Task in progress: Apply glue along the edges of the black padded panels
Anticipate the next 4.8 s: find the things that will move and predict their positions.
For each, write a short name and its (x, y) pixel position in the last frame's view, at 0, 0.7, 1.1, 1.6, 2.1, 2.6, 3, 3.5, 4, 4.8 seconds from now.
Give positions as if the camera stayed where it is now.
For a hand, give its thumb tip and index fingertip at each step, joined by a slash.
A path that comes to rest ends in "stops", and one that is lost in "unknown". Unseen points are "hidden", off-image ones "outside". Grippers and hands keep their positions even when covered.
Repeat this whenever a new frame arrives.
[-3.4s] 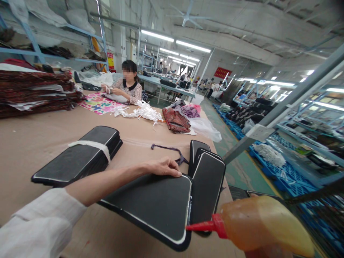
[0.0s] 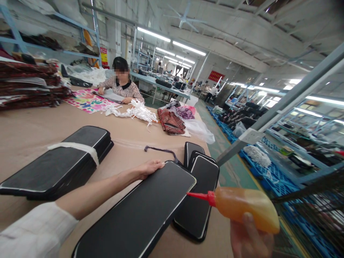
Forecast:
black padded panel with white edging: (141, 212) (143, 215) (145, 216) (149, 236) (147, 216) (151, 212) (152, 211) (153, 208) (157, 207) (159, 201)
amber glue bottle with red nozzle: (243, 208) (244, 214) (239, 216) (242, 218) (247, 214) (245, 216) (244, 217) (245, 220) (246, 222) (250, 231)
left hand: (167, 165)/(166, 170) (169, 165)/(169, 169) (169, 164)/(169, 166) (160, 187)/(161, 189) (144, 198)/(149, 188) (149, 191)/(156, 180) (149, 189)/(157, 180) (151, 186)/(158, 178) (153, 182)/(159, 178) (157, 177)/(161, 178)
right hand: (245, 209)/(250, 203) (243, 219)/(258, 208) (239, 222)/(248, 205) (252, 221)/(244, 207) (252, 216)/(253, 203) (245, 216)/(251, 206) (245, 219)/(251, 214) (244, 223)/(251, 217) (245, 229)/(252, 218) (256, 239)/(257, 223)

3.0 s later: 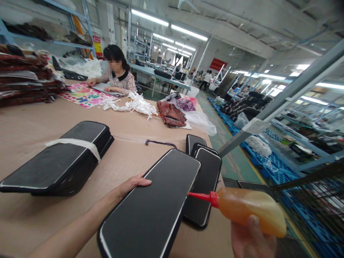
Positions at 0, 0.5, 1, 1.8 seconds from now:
black padded panel with white edging: (154, 204) (156, 201) (159, 200) (161, 194)
amber glue bottle with red nozzle: (248, 209) (249, 211) (249, 213) (255, 223)
left hand: (151, 183)/(158, 173) (153, 180)/(160, 172) (155, 176)/(160, 172) (158, 171)/(162, 171)
right hand: (250, 211)/(256, 205) (248, 215)/(255, 208) (249, 221)/(256, 209) (262, 232)/(262, 214)

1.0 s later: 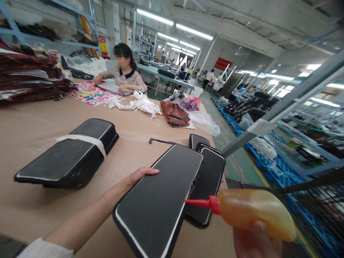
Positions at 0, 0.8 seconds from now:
amber glue bottle with red nozzle: (253, 211) (258, 221)
right hand: (252, 219)/(259, 208) (265, 229)/(266, 213)

